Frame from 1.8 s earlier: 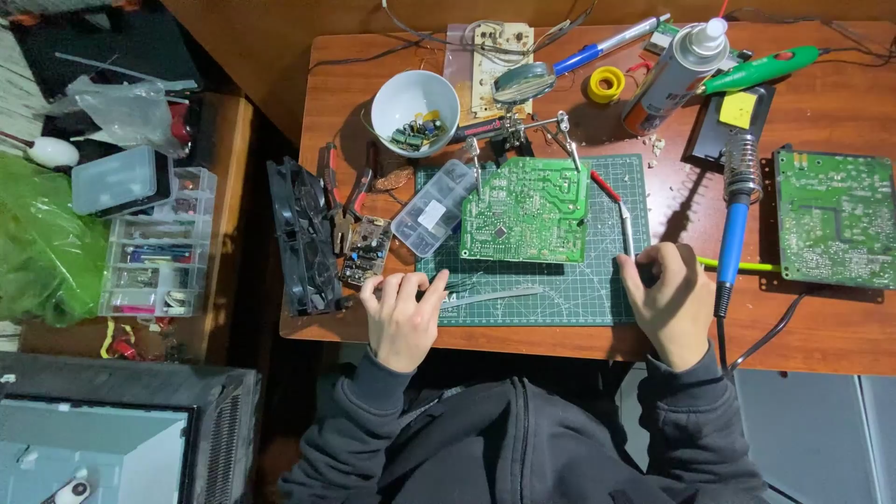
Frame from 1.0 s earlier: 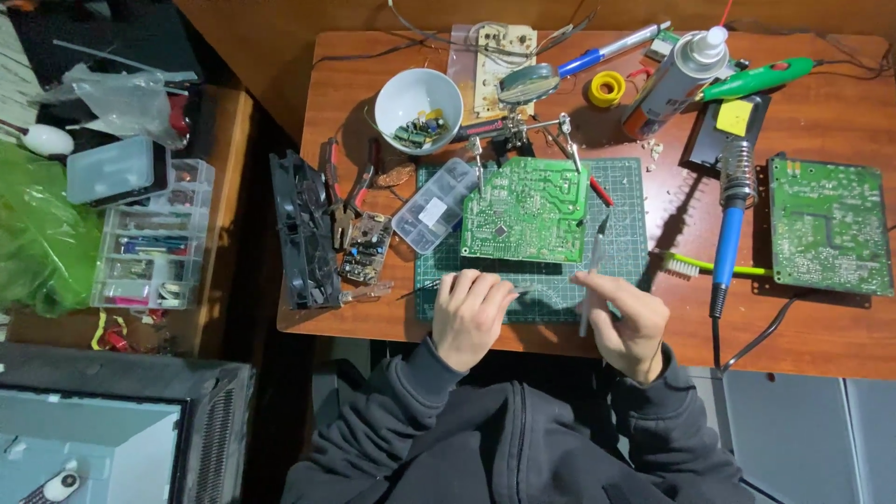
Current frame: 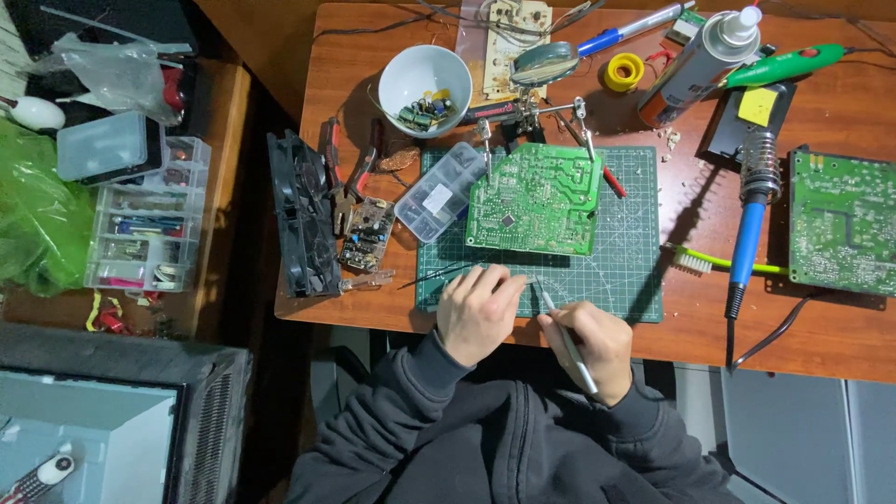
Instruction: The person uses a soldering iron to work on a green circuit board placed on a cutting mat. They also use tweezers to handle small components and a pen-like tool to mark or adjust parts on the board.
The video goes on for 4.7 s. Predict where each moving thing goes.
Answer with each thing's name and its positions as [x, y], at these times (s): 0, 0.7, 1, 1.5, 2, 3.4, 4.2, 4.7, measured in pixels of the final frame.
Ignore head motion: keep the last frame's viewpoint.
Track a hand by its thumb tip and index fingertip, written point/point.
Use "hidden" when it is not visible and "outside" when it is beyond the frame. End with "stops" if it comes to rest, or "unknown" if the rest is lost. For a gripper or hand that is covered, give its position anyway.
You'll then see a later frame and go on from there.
silver craft knife: [564, 335] [566, 346] [565, 344] [569, 344] [562, 338] [611, 319] [598, 338] [574, 345]
right hand: [547, 315]/[549, 324] [549, 314]/[554, 326] [550, 314]/[555, 327] [551, 315]/[558, 327] [550, 313]/[554, 324] [594, 291]/[604, 288] [576, 306]/[582, 314] [553, 318]/[562, 328]

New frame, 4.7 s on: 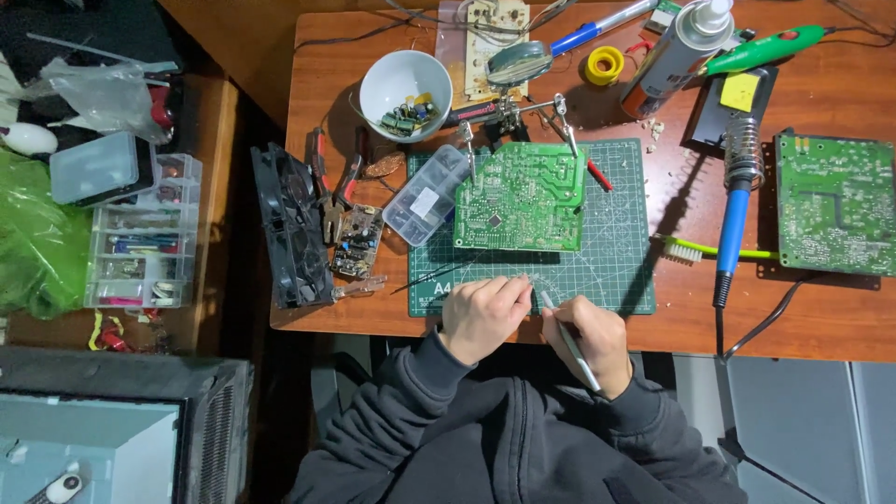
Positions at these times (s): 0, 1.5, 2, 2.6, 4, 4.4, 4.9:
silver craft knife: [568, 340] [567, 333] [565, 331] [558, 324] [577, 331] stops

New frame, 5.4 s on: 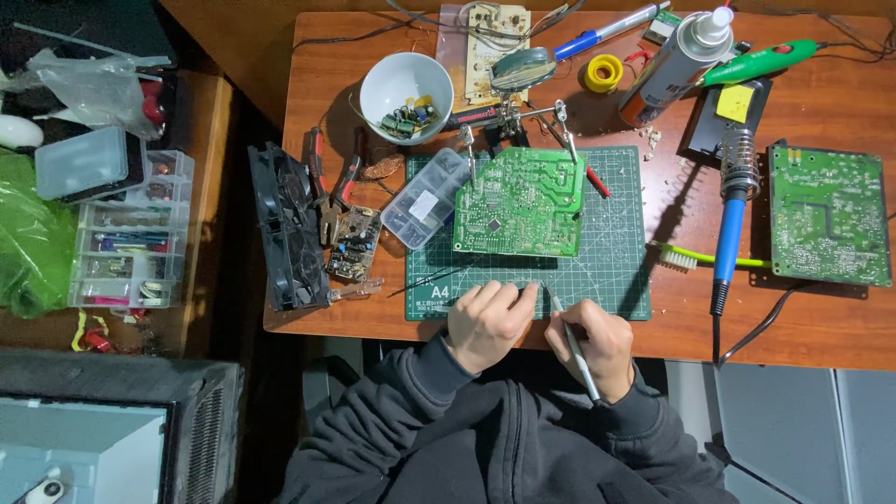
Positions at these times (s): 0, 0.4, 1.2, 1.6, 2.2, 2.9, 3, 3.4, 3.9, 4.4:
silver craft knife: [573, 344] [574, 345] [577, 346] [574, 345] [626, 322] [625, 313] [627, 321] [576, 341] [568, 337] [568, 338]
left hand: [535, 296]/[533, 289] [535, 295]/[532, 292] [535, 295]/[532, 289] [536, 296]/[532, 290] [532, 291]/[537, 285] [527, 287]/[528, 291] [527, 287]/[528, 291] [529, 288]/[524, 298] [527, 288]/[519, 304] [529, 289]/[526, 294]
right hand: [556, 313]/[563, 324] [555, 315]/[563, 329] [558, 316]/[566, 331] [555, 317]/[567, 329] [615, 285]/[619, 298] [619, 285]/[622, 292] [616, 289]/[619, 296] [552, 307]/[556, 318] [546, 315]/[555, 323] [544, 321]/[558, 321]

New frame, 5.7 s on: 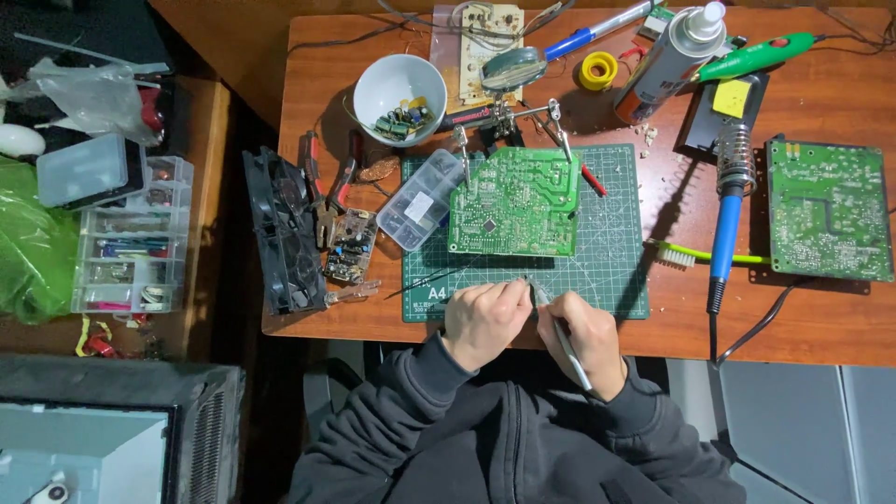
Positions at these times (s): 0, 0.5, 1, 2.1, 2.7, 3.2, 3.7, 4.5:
silver craft knife: [561, 337] [556, 328] [567, 339] [612, 327] [616, 313] [607, 315] [605, 319] [570, 336]
left hand: [519, 293]/[514, 306] [520, 294]/[519, 298] [520, 291]/[518, 301] [524, 289]/[529, 286] [529, 290]/[532, 283] [527, 290]/[532, 284] [529, 290]/[533, 285] [525, 291]/[526, 291]
right hand: [544, 310]/[552, 324] [544, 304]/[550, 317] [547, 308]/[556, 323] [594, 292]/[600, 306] [601, 282]/[606, 290] [597, 289]/[604, 293] [595, 292]/[597, 299] [550, 302]/[561, 325]

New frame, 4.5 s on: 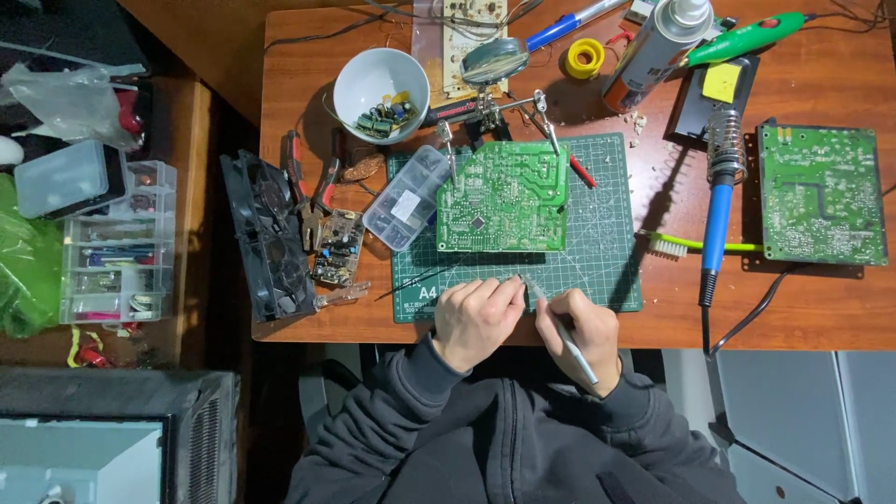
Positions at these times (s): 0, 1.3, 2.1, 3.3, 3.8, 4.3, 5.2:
silver craft knife: [563, 333] [562, 335] [554, 326] [554, 326] [564, 334] [558, 331] [610, 296]
left hand: [516, 289]/[518, 289] [514, 290]/[513, 297] [511, 295]/[519, 289] [514, 289]/[510, 305] [515, 289]/[506, 308] [514, 289]/[506, 308] [519, 291]/[515, 295]
right hand: [542, 299]/[554, 322] [535, 308]/[550, 329] [530, 307]/[544, 318] [535, 305]/[548, 316] [536, 306]/[549, 326] [538, 305]/[549, 321] [596, 269]/[605, 273]

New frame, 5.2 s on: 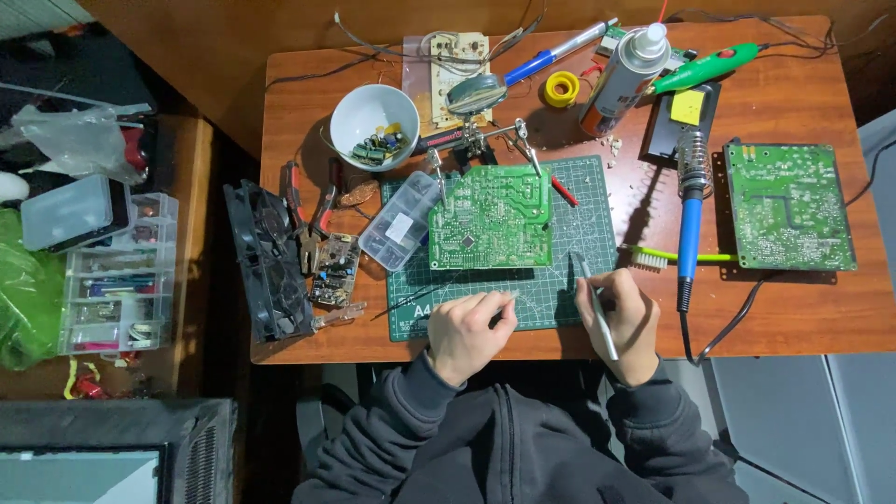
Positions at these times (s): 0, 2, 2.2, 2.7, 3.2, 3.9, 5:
silver craft knife: [598, 307] [556, 346] [556, 346] [560, 344] stops
right hand: [583, 281]/[592, 285] [535, 310]/[544, 332] [532, 310]/[543, 334] [537, 310]/[549, 333] stops

